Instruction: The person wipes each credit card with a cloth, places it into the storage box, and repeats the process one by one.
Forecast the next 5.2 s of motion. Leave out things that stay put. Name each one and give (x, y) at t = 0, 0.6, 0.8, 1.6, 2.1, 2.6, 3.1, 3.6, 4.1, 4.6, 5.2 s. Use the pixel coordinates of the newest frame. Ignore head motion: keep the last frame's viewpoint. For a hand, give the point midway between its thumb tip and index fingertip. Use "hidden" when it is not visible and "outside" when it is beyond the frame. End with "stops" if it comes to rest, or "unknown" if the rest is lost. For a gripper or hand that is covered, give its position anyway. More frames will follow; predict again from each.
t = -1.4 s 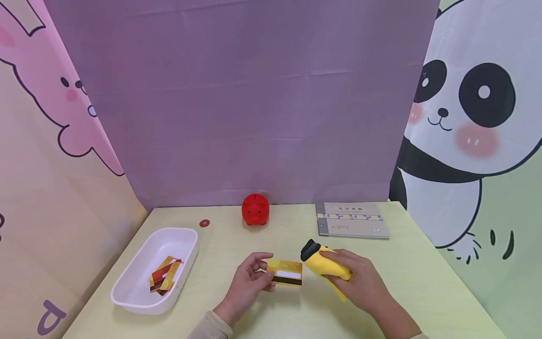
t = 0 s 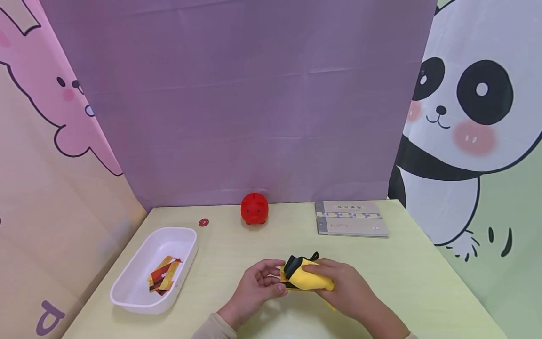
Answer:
gold credit card with black stripe: (292, 282) (291, 275) (293, 279) (285, 267) (282, 262) (279, 260) (278, 260) (275, 258) (247, 240) (206, 235) (168, 241)
folded yellow and black cloth: (308, 276) (315, 273) (314, 273) (313, 274) (324, 264) (339, 261) (354, 258) (358, 257) (365, 259) (378, 261) (385, 263)
left hand: (295, 271) (292, 269) (294, 270) (285, 263) (279, 259) (275, 257) (274, 256) (272, 255) (245, 241) (208, 238) (173, 243)
right hand: (316, 276) (323, 274) (322, 272) (322, 275) (332, 265) (344, 258) (358, 254) (362, 253) (369, 253) (380, 254) (387, 256)

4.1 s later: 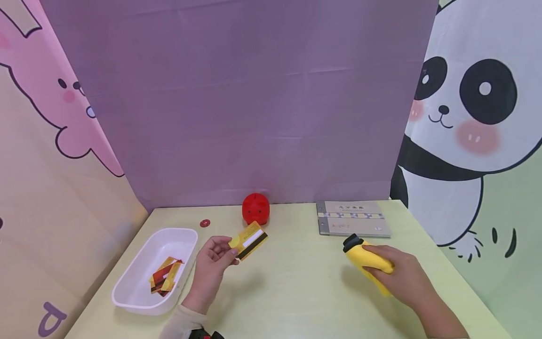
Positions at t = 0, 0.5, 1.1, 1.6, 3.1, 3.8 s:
gold credit card with black stripe: (249, 241) (208, 236) (169, 242) (166, 252) (173, 267) (175, 268)
folded yellow and black cloth: (368, 260) (380, 262) (387, 264) (390, 266) (388, 271) (388, 272)
left hand: (247, 242) (210, 239) (174, 244) (172, 250) (187, 253) (193, 251)
right hand: (371, 254) (383, 255) (390, 256) (391, 257) (390, 262) (389, 263)

